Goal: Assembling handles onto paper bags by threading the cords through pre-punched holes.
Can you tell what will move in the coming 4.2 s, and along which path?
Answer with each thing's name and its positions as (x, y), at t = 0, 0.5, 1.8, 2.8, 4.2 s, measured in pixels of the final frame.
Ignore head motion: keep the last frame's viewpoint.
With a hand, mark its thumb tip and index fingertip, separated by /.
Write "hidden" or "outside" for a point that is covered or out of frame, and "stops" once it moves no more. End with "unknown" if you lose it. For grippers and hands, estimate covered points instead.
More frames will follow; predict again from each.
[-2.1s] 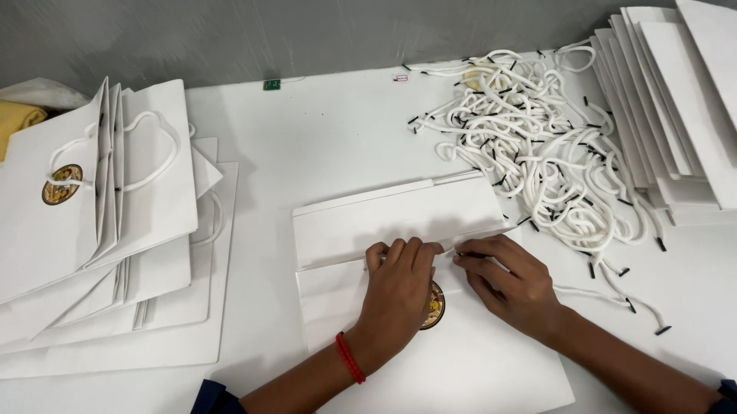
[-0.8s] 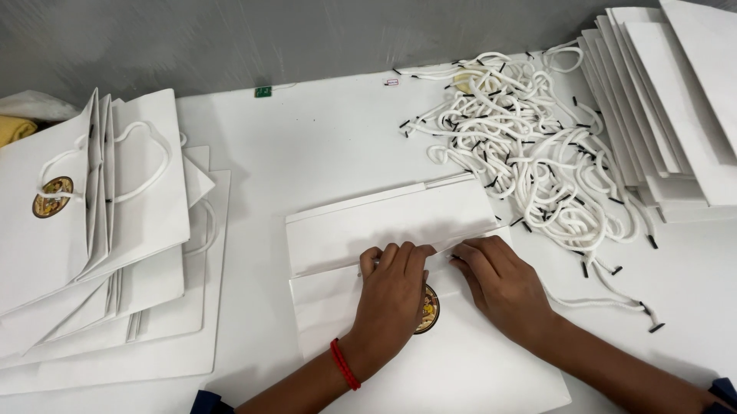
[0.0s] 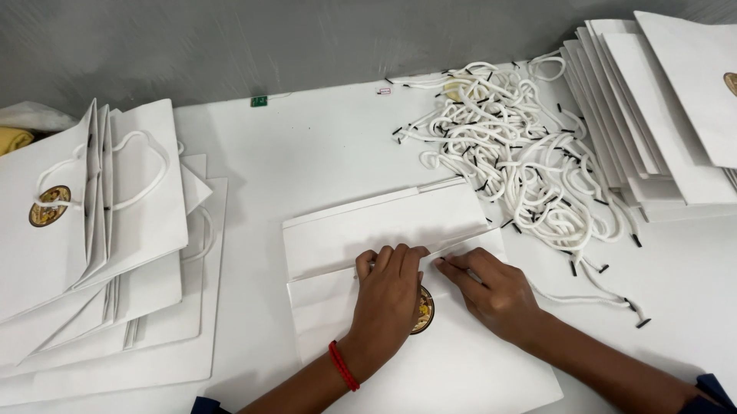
white cord with black tips: (538, 292) (541, 285) (545, 290) (527, 293) (437, 270)
left hand: (416, 274)/(424, 254) (415, 284)/(430, 263) (415, 287)/(432, 261) (458, 375)/(472, 343) (363, 288)/(368, 263)
right hand: (454, 274)/(442, 260) (442, 271)/(440, 255) (453, 274)/(467, 272) (610, 235)/(600, 227) (379, 287)/(365, 278)

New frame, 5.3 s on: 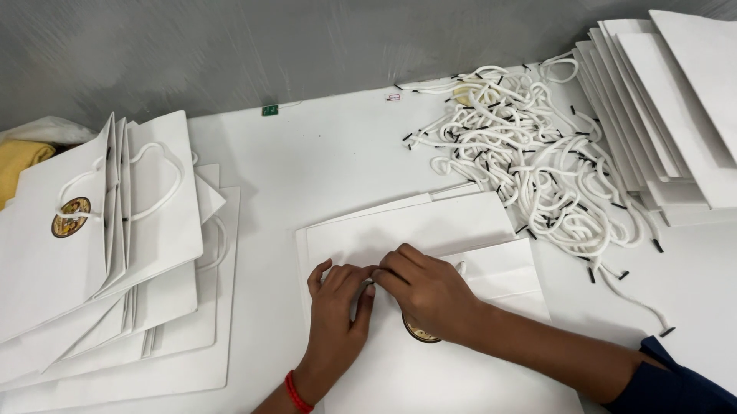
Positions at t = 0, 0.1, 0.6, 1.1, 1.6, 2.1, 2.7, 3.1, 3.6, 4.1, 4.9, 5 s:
white paper bag with round logo: (443, 343) (443, 343) (446, 345) (447, 360) (448, 362) (446, 360) (441, 370) (434, 392) (402, 279) (416, 260) stops
white cord with black tips: (458, 274) (460, 275) (447, 296) (460, 335) (469, 355) (447, 327) (437, 346) (425, 259) stops
left hand: (369, 289)/(376, 272) (372, 285)/(376, 273) (386, 293)/(380, 277) (400, 310)/(382, 313) (397, 303)/(377, 306) (378, 292)/(379, 291) (394, 300)/(381, 288) (406, 323)/(398, 315) (455, 353)/(438, 302) (409, 324)/(427, 295) (431, 329)/(427, 295) (421, 318)/(432, 292)
right hand: (394, 287)/(379, 275) (395, 285)/(379, 271) (393, 278)/(389, 272) (401, 305)/(392, 302) (407, 303)/(396, 298) (389, 321)/(399, 305) (398, 391)/(394, 366) (436, 343)/(432, 318) (475, 307)/(468, 273) (534, 272)/(521, 258) (546, 241)/(543, 232) (554, 246)/(541, 233)

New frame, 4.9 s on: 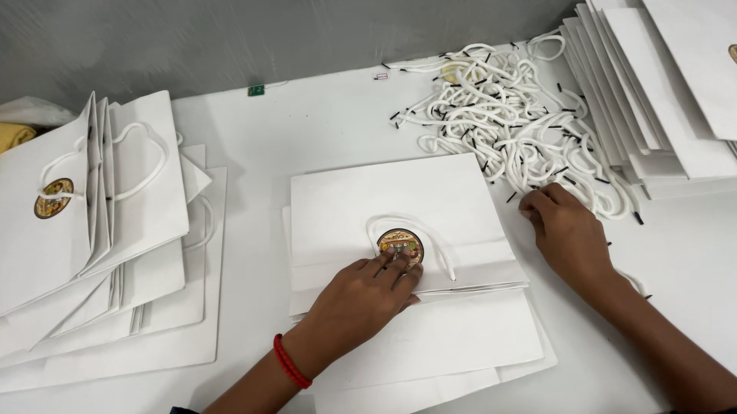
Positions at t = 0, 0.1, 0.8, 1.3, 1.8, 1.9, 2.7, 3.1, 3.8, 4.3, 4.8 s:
white paper bag with round logo: (401, 233) (400, 233) (395, 222) (397, 222) (397, 216) (396, 216) (399, 219) stops
white cord with black tips: (532, 190) (530, 190) (521, 229) (521, 233) (514, 237) (516, 236) (537, 240) (537, 239) (540, 241) (536, 245) (540, 288)
left hand: (414, 302)/(411, 268) (405, 291)/(415, 266) (389, 278)/(400, 274) (398, 291)/(403, 279) (410, 264)/(412, 260) (419, 258)/(410, 260) (421, 271)/(431, 260) (428, 273)/(428, 265) (430, 276)/(430, 273) (428, 278)/(426, 278) (428, 275)/(427, 270)
right hand: (529, 214)/(526, 206) (536, 219)/(523, 206) (475, 315)/(461, 300) (463, 295)/(455, 289) (495, 289)/(469, 280) (492, 283)/(463, 270) (460, 277)/(466, 278) (459, 277)/(460, 266) (459, 282)/(451, 268) (462, 279)/(461, 271) (485, 325)/(485, 312)

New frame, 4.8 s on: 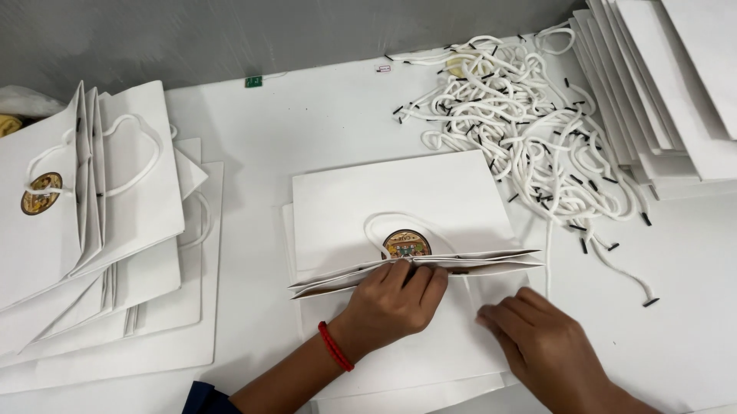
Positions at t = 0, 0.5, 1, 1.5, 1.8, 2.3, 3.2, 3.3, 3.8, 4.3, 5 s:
white cord with black tips: (546, 287) (538, 347) (550, 296) (483, 314) (482, 315) (481, 316) (459, 273) (448, 285) (447, 330) (426, 310) (423, 345)
left hand: (433, 274)/(432, 269) (510, 390)/(495, 356) (425, 360)/(438, 339) (364, 337)/(369, 312) (364, 334)/(368, 310) (350, 289)/(360, 277) (355, 279)/(363, 270) (359, 283)/(366, 273) (369, 282)/(371, 278) (364, 283)/(367, 274) (366, 307)/(373, 291)
right hand: (489, 325)/(490, 311) (538, 352)/(536, 334) (656, 261)/(650, 261) (422, 362)/(413, 349) (421, 358)/(411, 347) (424, 357)/(406, 343) (370, 277)/(378, 270) (371, 282)/(383, 272) (395, 278)/(388, 270) (413, 316)/(393, 293) (411, 386)/(394, 362)

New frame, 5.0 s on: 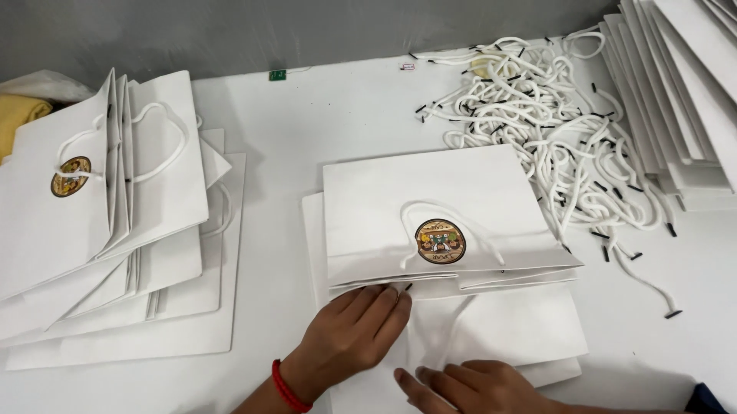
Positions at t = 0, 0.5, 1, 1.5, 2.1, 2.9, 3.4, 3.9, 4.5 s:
white paper bag with round logo: (440, 221) (430, 222) (363, 226) (107, 173) stops
white paper bag with round logo: (461, 324) (461, 324) (509, 322) (460, 309) (477, 316) (441, 334) (444, 333) (440, 338) (441, 326)
white cord with black tips: (443, 351) (185, 116) stops
white cord with black tips: hidden hidden hidden hidden hidden (525, 195) (610, 181) (534, 216) (542, 208)
left hand: (389, 309)/(397, 293) (356, 302)/(345, 295) (251, 325)/(228, 303) (318, 321)/(298, 268) (360, 314)/(326, 263) (401, 309)/(391, 256) (441, 290)/(434, 235) (444, 271)/(448, 250) (449, 263)/(453, 248)
right hand: (431, 391)/(415, 366) (550, 267)/(561, 257) (533, 283)/(517, 248) (527, 287)/(537, 250) (540, 251)/(523, 221) (540, 218)/(527, 202) (685, 204)/(683, 198) (475, 267)/(468, 260) (476, 267)/(475, 262)

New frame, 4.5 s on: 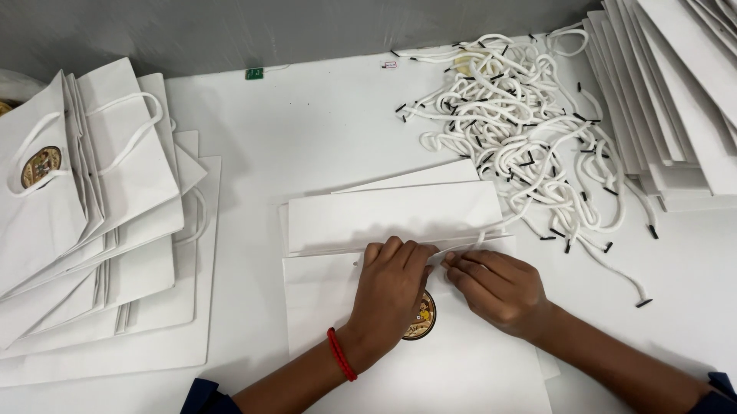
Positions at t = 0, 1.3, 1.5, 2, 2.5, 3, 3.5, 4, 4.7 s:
white paper bag with round logo: (412, 339) (411, 344) (411, 344) (408, 342) (412, 345) (428, 349) (428, 342) (430, 339) (433, 344)
white cord with black tips: (521, 213) (523, 215) (501, 230) (508, 312) (464, 303) (414, 278) (454, 273) (441, 280) (403, 289)
left hand: (430, 267)/(433, 252) (423, 278)/(436, 259) (423, 273)/(433, 259) (471, 349)/(490, 313) (379, 302)/(377, 252) (361, 280)/(364, 273) (361, 280)/(369, 271) (372, 283)/(369, 272) (366, 280)/(364, 281)
right hand: (456, 271)/(455, 267) (455, 291)/(461, 282) (453, 321)/(450, 314) (546, 308)/(550, 294) (553, 266)/(530, 248) (397, 297)/(388, 289) (384, 289)/(373, 278) (382, 275)/(384, 268) (385, 277)/(387, 268)

